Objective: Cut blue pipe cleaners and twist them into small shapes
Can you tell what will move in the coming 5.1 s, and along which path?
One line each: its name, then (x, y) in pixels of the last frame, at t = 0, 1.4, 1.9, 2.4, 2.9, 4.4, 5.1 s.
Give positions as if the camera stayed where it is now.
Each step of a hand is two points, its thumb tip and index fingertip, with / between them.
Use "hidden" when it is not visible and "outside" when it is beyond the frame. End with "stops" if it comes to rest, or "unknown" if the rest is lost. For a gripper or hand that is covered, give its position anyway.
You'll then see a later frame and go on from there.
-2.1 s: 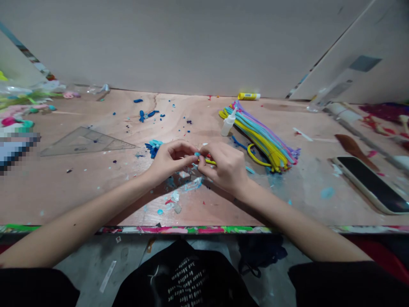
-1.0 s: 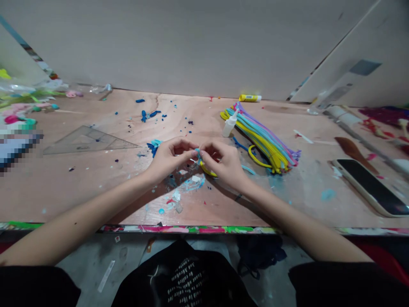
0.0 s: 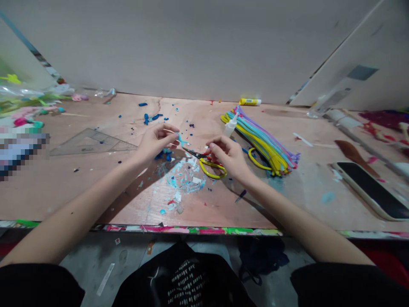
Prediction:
light blue pipe cleaner piece: hidden (199, 166) (198, 153) (194, 159) (193, 158) (189, 159) (188, 158)
left hand: (181, 136)/(178, 134) (198, 166)/(196, 170) (192, 156)/(194, 160) (199, 160)/(202, 164) (198, 158)/(199, 161) (198, 150)/(199, 154) (197, 148)/(198, 153)
right hand: (210, 144)/(208, 147) (204, 162)/(204, 163) (213, 148)/(211, 151) (206, 154)/(202, 154) (210, 150)/(205, 150) (201, 153)/(200, 158) (198, 154)/(198, 161)

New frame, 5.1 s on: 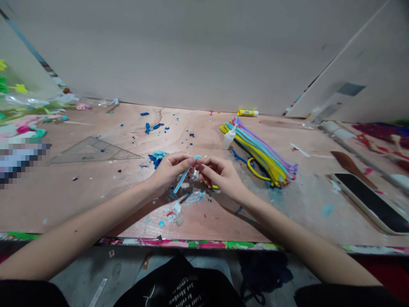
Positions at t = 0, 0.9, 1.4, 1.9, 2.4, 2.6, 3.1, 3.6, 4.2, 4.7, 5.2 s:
light blue pipe cleaner piece: (189, 169) (198, 161) (197, 163) (194, 160) (193, 160) (194, 160) (194, 159) (201, 175) (204, 180) stops
left hand: (197, 159)/(198, 164) (199, 162)/(203, 163) (203, 171)/(198, 168) (199, 165)/(195, 163) (198, 164)/(195, 163) (198, 165)/(194, 163) (198, 164)/(194, 161) (204, 170)/(194, 161) (207, 175)/(196, 165) stops
right hand: (199, 165)/(198, 172) (194, 167)/(197, 178) (198, 174)/(199, 181) (200, 167)/(199, 167) (199, 170)/(197, 178) (198, 171)/(197, 178) (196, 172)/(197, 180) (201, 169)/(196, 163) (204, 170)/(198, 170) (204, 170)/(198, 169) (204, 169)/(198, 173)

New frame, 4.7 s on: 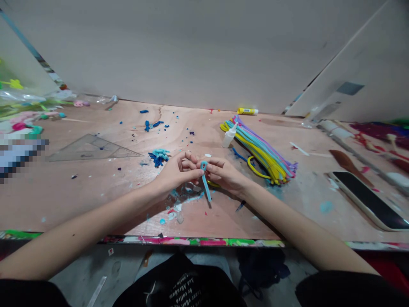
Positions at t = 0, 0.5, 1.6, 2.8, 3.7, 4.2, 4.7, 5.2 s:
light blue pipe cleaner piece: (204, 177) (205, 178) (206, 176) (198, 169) (204, 181) (201, 172) stops
left hand: (207, 173)/(195, 164) (208, 175)/(196, 165) (207, 174)/(196, 165) (199, 165)/(193, 161) (207, 174)/(197, 163) (203, 168)/(198, 162) stops
right hand: (206, 168)/(199, 167) (205, 167)/(199, 171) (205, 165)/(201, 171) (194, 174)/(201, 179) (204, 166)/(199, 167) (204, 164)/(201, 160) (205, 176)/(195, 173) (206, 176)/(195, 175)

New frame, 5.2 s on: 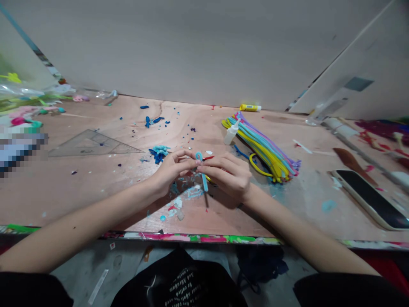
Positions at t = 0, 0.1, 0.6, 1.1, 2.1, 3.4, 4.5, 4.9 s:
light blue pipe cleaner piece: (201, 166) (202, 166) (202, 167) (205, 161) (204, 157) (207, 157) (207, 163) (203, 159)
left hand: (204, 162)/(196, 160) (203, 161)/(195, 160) (206, 166)/(195, 164) (211, 171)/(198, 169) (210, 173)/(200, 170) (207, 167)/(202, 166) (211, 171)/(203, 168) (210, 165)/(201, 163)
right hand: (207, 173)/(196, 172) (208, 174)/(197, 173) (205, 174)/(198, 173) (204, 164)/(205, 168) (198, 163)/(203, 166) (205, 152)/(209, 158) (206, 153)/(210, 153) (204, 155)/(205, 164)

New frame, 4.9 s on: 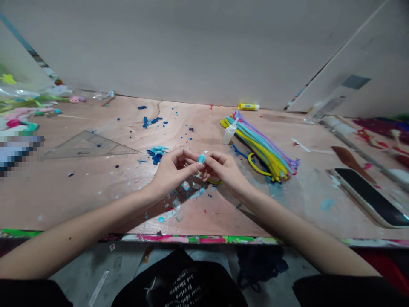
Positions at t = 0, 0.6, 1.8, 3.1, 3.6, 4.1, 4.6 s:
left hand: (208, 166)/(199, 163) (200, 161)/(195, 159) (205, 170)/(198, 163) (206, 168)/(202, 165) (208, 167)/(199, 166) (204, 166)/(202, 158) (202, 162)/(201, 154)
right hand: (202, 156)/(203, 165) (197, 163)/(197, 167) (203, 158)/(201, 163) (205, 156)/(205, 162) (203, 158)/(203, 162) stops

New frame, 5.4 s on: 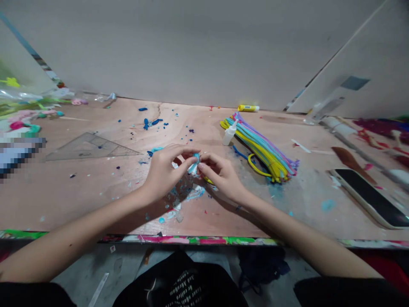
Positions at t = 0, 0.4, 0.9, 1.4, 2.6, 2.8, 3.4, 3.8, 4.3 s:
light blue pipe cleaner piece: (196, 162) (196, 161) (195, 161) (194, 160) (202, 167) (202, 169) (196, 160) (200, 164) (197, 163)
left hand: (196, 158)/(200, 155) (196, 160)/(199, 158) (200, 162)/(199, 161) (195, 155)/(193, 153) (204, 164)/(201, 163) (205, 165)/(201, 164) (201, 163)/(198, 162) (202, 161)/(199, 160) (203, 165)/(201, 164)
right hand: (197, 164)/(195, 167) (196, 165)/(197, 168) (197, 166)/(197, 172) (205, 163)/(199, 162) (201, 165)/(197, 176) (202, 170)/(200, 176) (198, 165)/(205, 171) (199, 166)/(204, 172) (197, 173)/(207, 173)

